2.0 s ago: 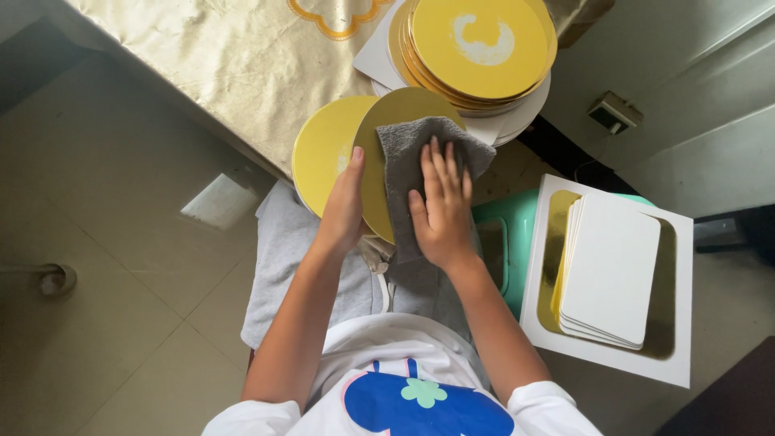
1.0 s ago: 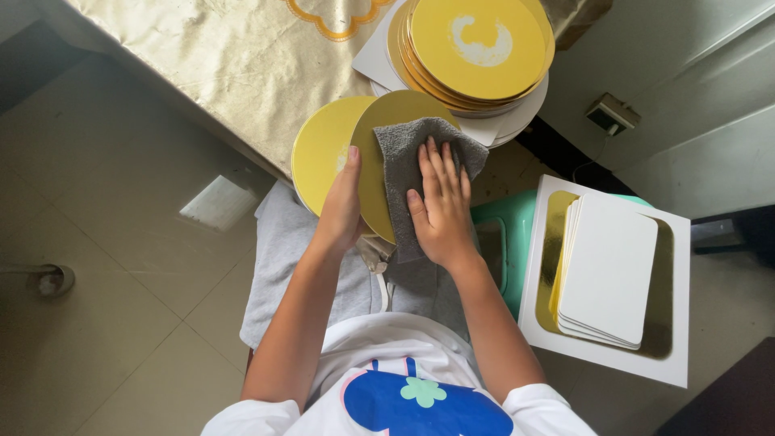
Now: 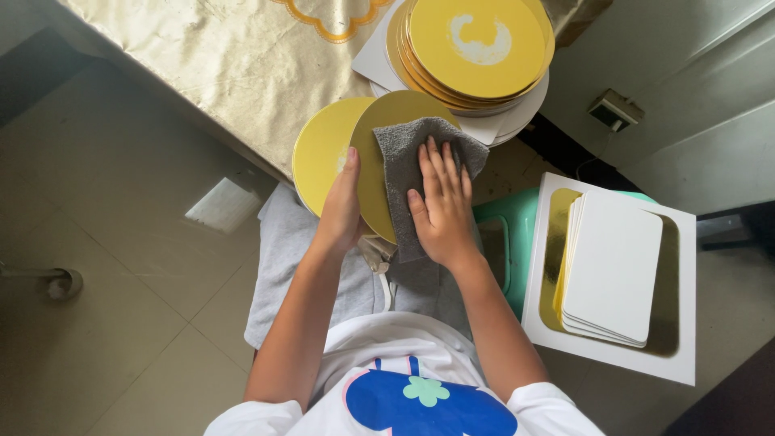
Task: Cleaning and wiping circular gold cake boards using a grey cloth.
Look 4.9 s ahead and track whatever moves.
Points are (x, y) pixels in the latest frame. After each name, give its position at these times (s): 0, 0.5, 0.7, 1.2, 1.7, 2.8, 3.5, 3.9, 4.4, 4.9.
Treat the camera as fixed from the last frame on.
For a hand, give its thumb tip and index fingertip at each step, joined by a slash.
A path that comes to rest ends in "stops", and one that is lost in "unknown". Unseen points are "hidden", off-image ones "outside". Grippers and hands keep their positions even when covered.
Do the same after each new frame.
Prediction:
round gold cake board: (408, 170) (421, 171) (420, 175) (409, 166) (411, 166) (407, 160) (410, 163) (413, 165) (412, 165) (430, 200)
grey cloth: (426, 180) (464, 159) (448, 154) (448, 184) (421, 194) (428, 159) (424, 155) (442, 171) (438, 177) (479, 184)
left hand: (348, 151)/(382, 146) (343, 149)/(377, 145) (348, 152)/(380, 146) (345, 155)/(379, 154) (370, 171)/(371, 148) (364, 162)/(363, 136) (368, 162)/(368, 138) (370, 162)/(369, 135) (371, 164)/(370, 135) (375, 174)/(386, 179)
right hand: (412, 192)/(424, 146) (442, 164)/(467, 125) (419, 161)/(444, 118) (432, 198)/(452, 160) (395, 217)/(412, 168) (405, 165)/(413, 124) (404, 159)/(411, 116) (416, 177)/(431, 135) (414, 191)/(428, 146) (474, 188)/(511, 147)

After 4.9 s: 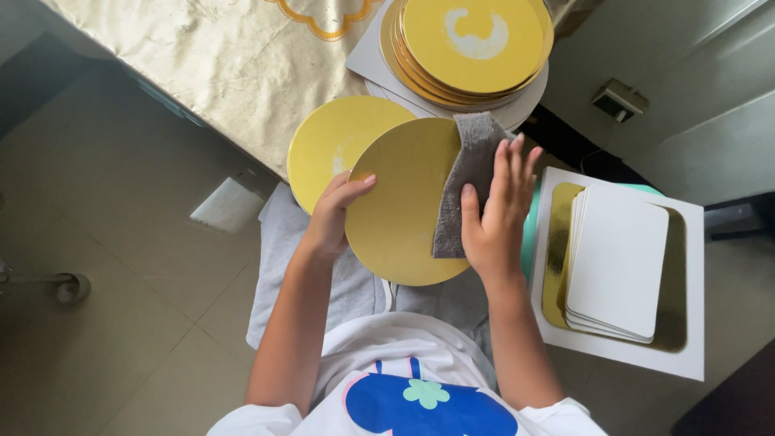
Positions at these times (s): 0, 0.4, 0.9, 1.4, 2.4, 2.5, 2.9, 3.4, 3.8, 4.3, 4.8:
round gold cake board: (423, 201) (417, 189) (418, 200) (429, 204) (424, 230) (427, 224) (425, 222) (425, 219) (425, 214) (425, 209) (427, 208)
grey cloth: (471, 184) (427, 208) (443, 201) (429, 204) (447, 214) (429, 224) (446, 220) (422, 220) (447, 182) (436, 204) (444, 164)
left hand: (366, 177)/(377, 181) (366, 170)/(378, 170) (368, 165)/(388, 179) (359, 172)/(378, 164) (375, 178)/(399, 183) (372, 178)/(393, 180) (372, 174)/(394, 176) (372, 171)/(396, 174) (390, 180)/(387, 204) (387, 178)/(400, 185) (385, 177)/(395, 191)
right hand: (467, 188)/(503, 146) (386, 234)/(401, 186) (432, 202)/(460, 163) (373, 225)/(392, 171) (402, 219)/(434, 170) (368, 247)/(393, 194) (399, 231)/(424, 183) (366, 238)/(393, 185) (437, 183)/(472, 149) (401, 212)/(434, 168) (420, 157)/(450, 118)

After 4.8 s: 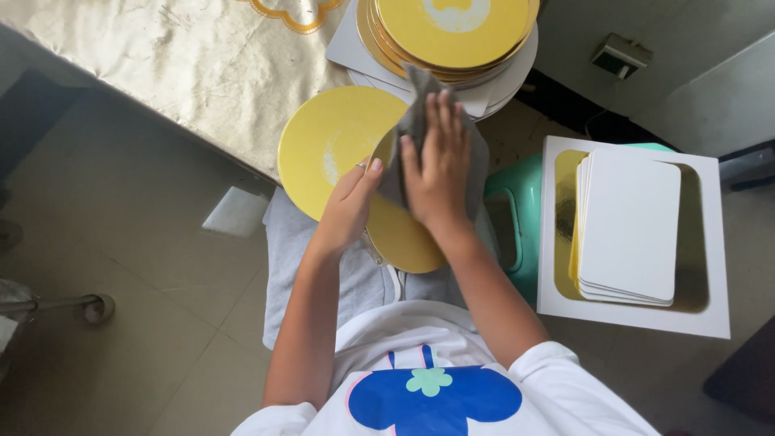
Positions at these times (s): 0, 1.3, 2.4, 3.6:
grey cloth: (434, 148) (427, 190) (420, 200) (435, 164)
right hand: (408, 142)/(436, 99) (382, 208)/(410, 156) (376, 219)/(410, 166) (407, 162)/(448, 118)

